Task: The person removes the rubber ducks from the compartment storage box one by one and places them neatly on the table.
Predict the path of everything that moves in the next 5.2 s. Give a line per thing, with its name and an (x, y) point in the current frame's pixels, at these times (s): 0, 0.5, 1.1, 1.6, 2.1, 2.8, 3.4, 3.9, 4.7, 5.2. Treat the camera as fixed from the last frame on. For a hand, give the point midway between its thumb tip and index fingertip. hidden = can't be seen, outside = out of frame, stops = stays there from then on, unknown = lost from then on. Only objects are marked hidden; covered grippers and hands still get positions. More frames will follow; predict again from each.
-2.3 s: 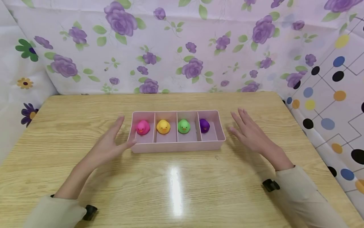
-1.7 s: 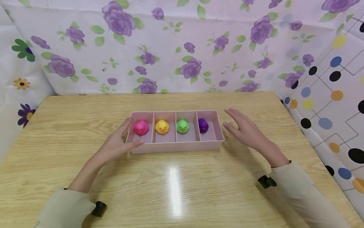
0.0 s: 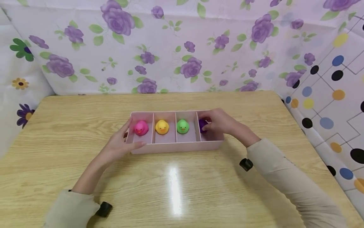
purple rubber duck: (202, 125) (203, 126) (203, 128) (204, 126) (205, 122) (210, 118) (216, 112) (224, 110) (224, 119) (224, 120)
right hand: (197, 125) (199, 129) (198, 127) (198, 124) (202, 121) (207, 115) (214, 109) (222, 107) (221, 115) (220, 117)

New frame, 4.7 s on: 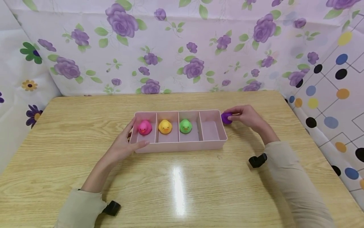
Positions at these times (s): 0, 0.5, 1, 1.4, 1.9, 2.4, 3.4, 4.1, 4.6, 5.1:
right hand: (224, 115) (223, 117) (224, 114) (225, 109) (221, 109) (214, 110) (192, 117) (185, 121) (181, 122) (179, 124)

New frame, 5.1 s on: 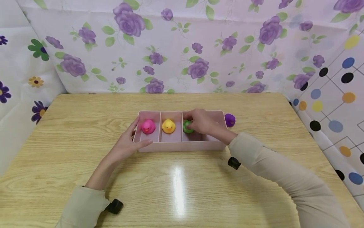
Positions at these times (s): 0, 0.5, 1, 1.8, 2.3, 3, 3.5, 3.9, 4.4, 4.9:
green rubber duck: (188, 127) (188, 128) (189, 128) (192, 126) (192, 125) (197, 121) (203, 121) (209, 120) (217, 116) (224, 114)
right hand: (182, 124) (184, 128) (184, 126) (185, 123) (186, 123) (193, 118) (199, 118) (206, 117) (214, 113) (221, 111)

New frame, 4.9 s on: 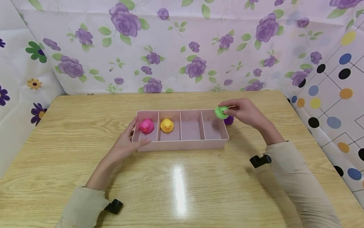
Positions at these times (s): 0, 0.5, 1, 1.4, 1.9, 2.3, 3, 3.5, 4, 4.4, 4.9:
green rubber duck: (222, 112) (229, 111) (235, 110) (239, 111) (240, 113) (241, 115) stops
right hand: (219, 109) (225, 107) (231, 107) (234, 107) (237, 109) (237, 112) (238, 116) (238, 115) (239, 111) (239, 107) (230, 108)

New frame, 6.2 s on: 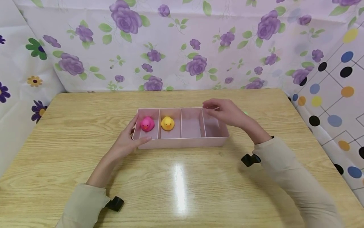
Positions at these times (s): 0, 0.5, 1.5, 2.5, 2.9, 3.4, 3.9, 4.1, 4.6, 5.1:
yellow rubber duck: (167, 124) (167, 124) (167, 124) (166, 125) (167, 125) (166, 125) (166, 125) (167, 122) (172, 118) (178, 113)
right hand: (202, 108) (187, 112) (167, 116) (163, 124) (163, 125) (162, 124) (162, 123) (163, 120) (168, 115) (175, 109)

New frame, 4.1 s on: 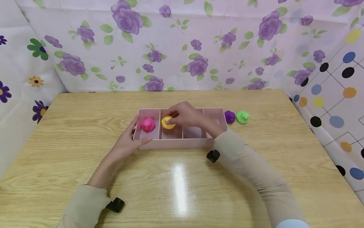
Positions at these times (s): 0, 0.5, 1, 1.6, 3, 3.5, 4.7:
yellow rubber duck: (168, 122) (174, 118) (179, 113) (199, 100) (233, 108) (242, 109) (255, 112)
right hand: (164, 120) (169, 115) (176, 109) (196, 98) (228, 104) (238, 106) (251, 109)

